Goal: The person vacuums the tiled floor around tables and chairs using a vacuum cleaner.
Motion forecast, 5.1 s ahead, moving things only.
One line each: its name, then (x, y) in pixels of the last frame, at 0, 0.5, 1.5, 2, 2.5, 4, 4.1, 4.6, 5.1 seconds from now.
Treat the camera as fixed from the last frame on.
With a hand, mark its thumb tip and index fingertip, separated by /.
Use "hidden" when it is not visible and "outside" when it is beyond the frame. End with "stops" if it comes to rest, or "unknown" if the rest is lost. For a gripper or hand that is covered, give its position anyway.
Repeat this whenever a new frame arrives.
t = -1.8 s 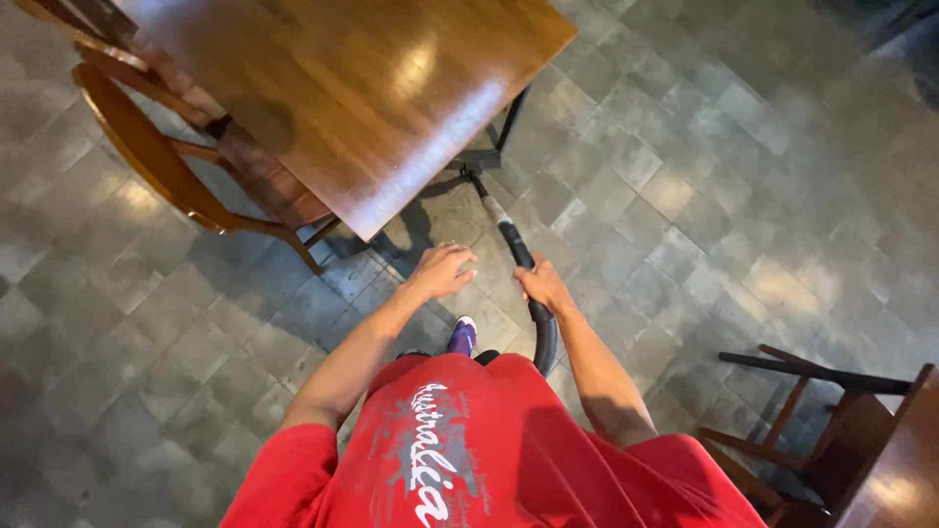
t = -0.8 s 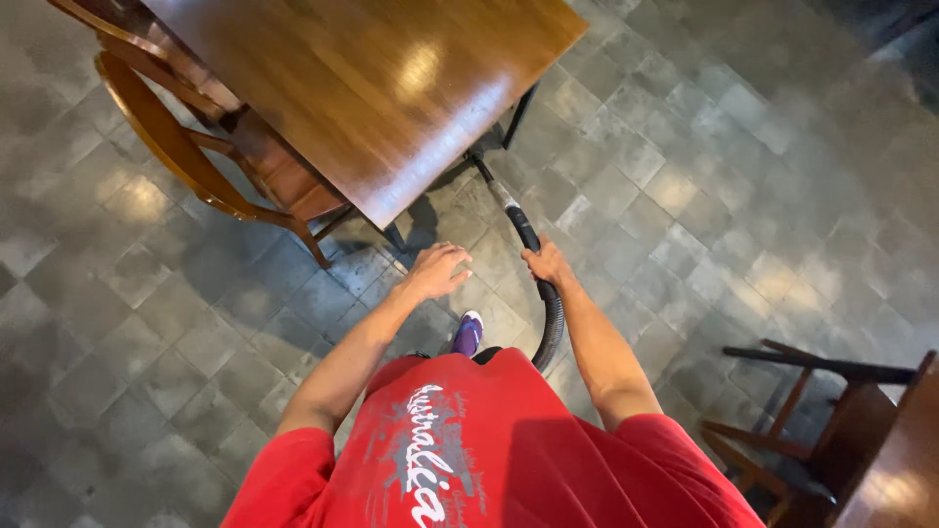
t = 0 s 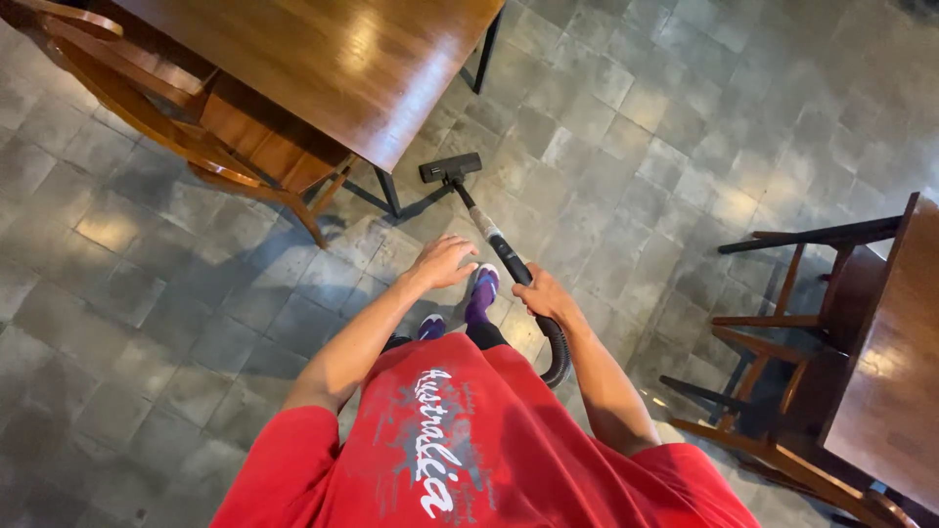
vacuum cleaner wand with black hose and floor nozzle: (499, 245) (479, 225) (556, 387) (573, 335) (571, 252) (628, 216) (631, 208) (609, 255) (606, 346)
left hand: (474, 269)/(474, 254) (458, 282)/(456, 266) (534, 383)/(537, 367) (536, 361)/(539, 346) (510, 313)/(515, 298) (556, 262)/(559, 249) (559, 258)/(561, 245) (561, 278)/(565, 264) (575, 339)/(582, 327)
right hand: (516, 288)/(522, 280) (491, 266)/(498, 260) (578, 453)/(584, 440) (570, 382)/(577, 381) (561, 287)/(562, 295) (618, 244)/(620, 251) (622, 235)/(625, 242) (599, 290)/(603, 295) (594, 388)/(595, 393)

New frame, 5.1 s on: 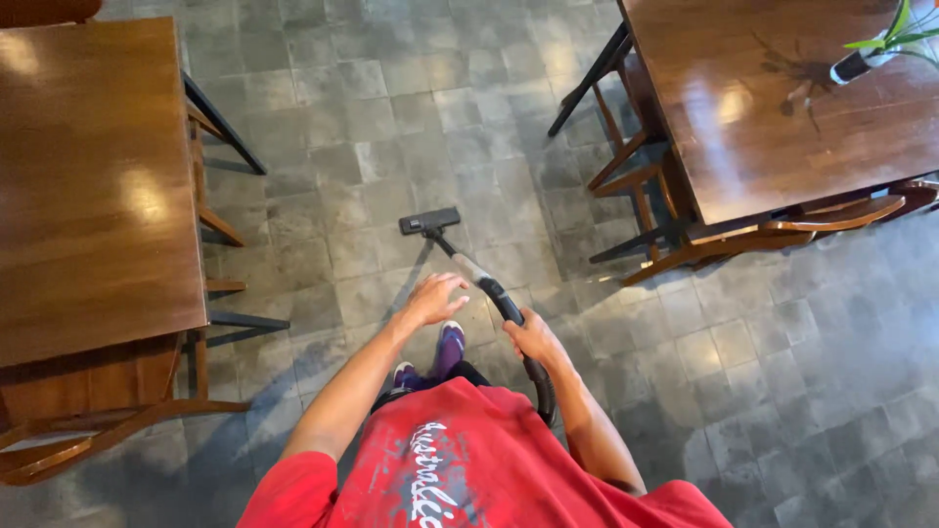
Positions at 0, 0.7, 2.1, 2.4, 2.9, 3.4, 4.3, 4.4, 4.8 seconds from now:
vacuum cleaner wand with black hose and floor nozzle: (489, 285) (492, 203) (556, 327) (550, 312) (538, 271) (527, 314) (475, 337) (474, 351) (447, 340)
left hand: (465, 299)/(464, 284) (475, 275)/(469, 263) (530, 347)/(528, 331) (527, 347)/(522, 332) (528, 342)/(520, 328) (526, 346)/(515, 333) (479, 387)/(467, 373) (476, 392)/(464, 379) (453, 411)/(444, 395)
right hand: (505, 322)/(512, 324) (509, 237)/(515, 228) (571, 372)/(575, 366) (565, 353)/(569, 348) (553, 305)/(558, 296) (566, 351)/(567, 339) (512, 369)/(514, 354) (515, 386)/(517, 370) (481, 372)/(482, 362)

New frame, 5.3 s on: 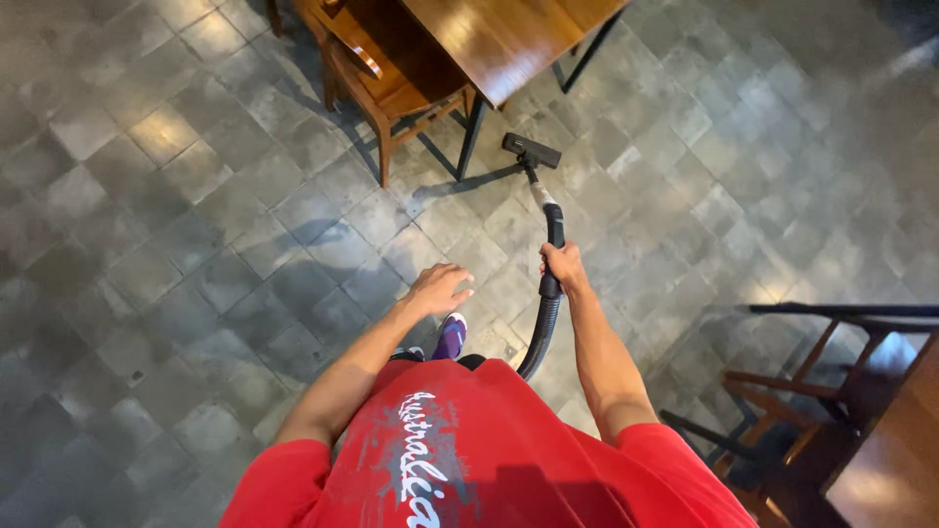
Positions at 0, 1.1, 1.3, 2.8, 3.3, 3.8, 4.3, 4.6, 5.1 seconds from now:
vacuum cleaner wand with black hose and floor nozzle: (553, 214) (500, 277) (485, 291) (452, 443) (456, 432) (461, 402) (424, 444) (421, 462) (417, 504)
left hand: (469, 293)/(469, 279) (442, 299)/(450, 286) (427, 307)/(437, 293) (439, 435)/(450, 419) (421, 466)/(431, 447) (399, 466)/(410, 445) (365, 487)/(379, 467) (357, 489)/(372, 470) (373, 492)/(388, 474)
right hand: (543, 247)/(544, 252) (483, 317)/(493, 317) (469, 331)/(481, 331) (435, 502)/(444, 493) (438, 484)/(449, 471) (446, 443)/(456, 437) (404, 487)/(417, 484) (397, 505)/(411, 502) outside

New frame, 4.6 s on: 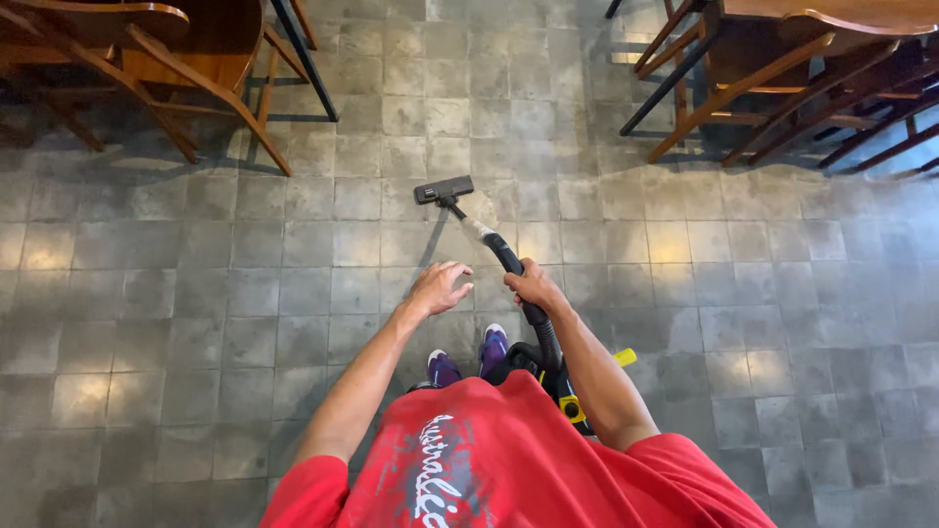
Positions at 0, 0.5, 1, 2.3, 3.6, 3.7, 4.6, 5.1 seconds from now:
vacuum cleaner wand with black hose and floor nozzle: (494, 242) (517, 262) (506, 206) (522, 245) (523, 135) (529, 156) (565, 174) (557, 91)
left hand: (471, 286)/(469, 271) (483, 281)/(482, 266) (481, 249)/(476, 235) (486, 248)/(487, 235) (496, 179)/(491, 168) (501, 188)/(498, 177) (538, 195)/(537, 183) (516, 167)/(508, 157)
right hand: (507, 278)/(515, 275) (530, 303)/(539, 298) (518, 241)/(525, 238) (532, 290)/(538, 292) (532, 167)/(537, 170) (536, 191)/(542, 195) (568, 212)/(575, 212) (557, 116)/(564, 118)

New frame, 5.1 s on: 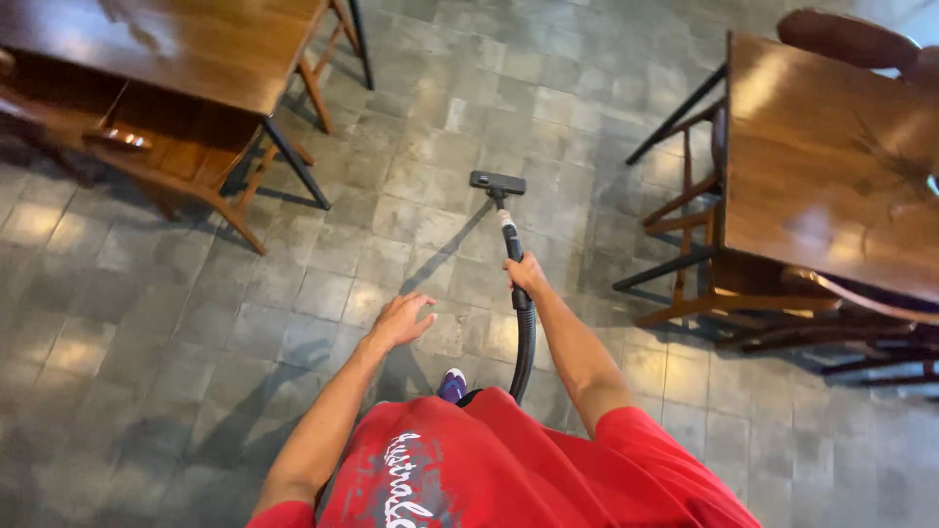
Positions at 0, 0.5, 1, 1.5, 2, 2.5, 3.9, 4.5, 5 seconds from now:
vacuum cleaner wand with black hose and floor nozzle: (511, 238) (500, 279) (438, 378) (359, 351) (317, 322) (305, 353) (276, 265) (277, 363) (248, 399)
left hand: (434, 318)/(432, 303) (433, 331)/(432, 314) (421, 376)/(421, 357) (335, 382)/(331, 364) (276, 401)/(269, 385) (281, 401)/(276, 384) (245, 374)/(237, 360) (272, 400)/(264, 385) (241, 442)/(234, 425)
right hand: (504, 264)/(514, 265) (496, 318)/(506, 313) (449, 432)/(461, 421) (384, 392)/(394, 378) (341, 357)/(351, 346) (336, 388)/(348, 375) (301, 295)/(312, 286) (313, 395)/(325, 382) (291, 424)/(301, 410)

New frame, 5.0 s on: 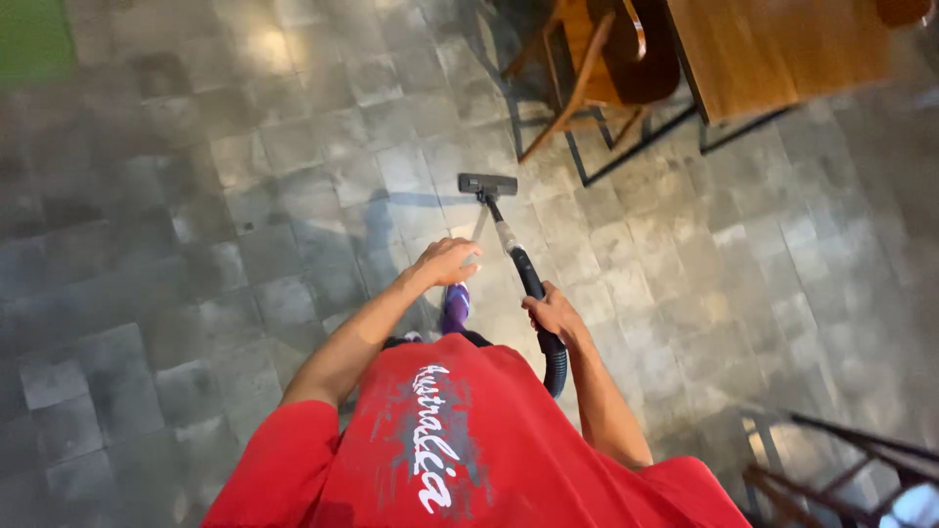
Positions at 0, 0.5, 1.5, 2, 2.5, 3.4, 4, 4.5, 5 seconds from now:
vacuum cleaner wand with black hose and floor nozzle: (519, 257) (508, 211) (496, 265) (469, 236) (452, 198) (406, 257) (399, 176) (359, 261) (360, 229)
left hand: (475, 271)/(478, 255) (448, 257)/(450, 241) (482, 255)/(482, 240) (436, 273)/(436, 256) (402, 278)/(397, 261) (374, 281)/(373, 265) (341, 264)/(338, 247) (336, 265)/(334, 252) (327, 288)/(324, 271)
right hand: (525, 302)/(532, 300) (512, 243)/(519, 241) (525, 309)/(527, 301) (490, 274)/(493, 268) (463, 233)/(468, 230) (436, 299)/(439, 291) (407, 207)/(413, 208) (395, 299)/(404, 294) (384, 264)/(392, 261)

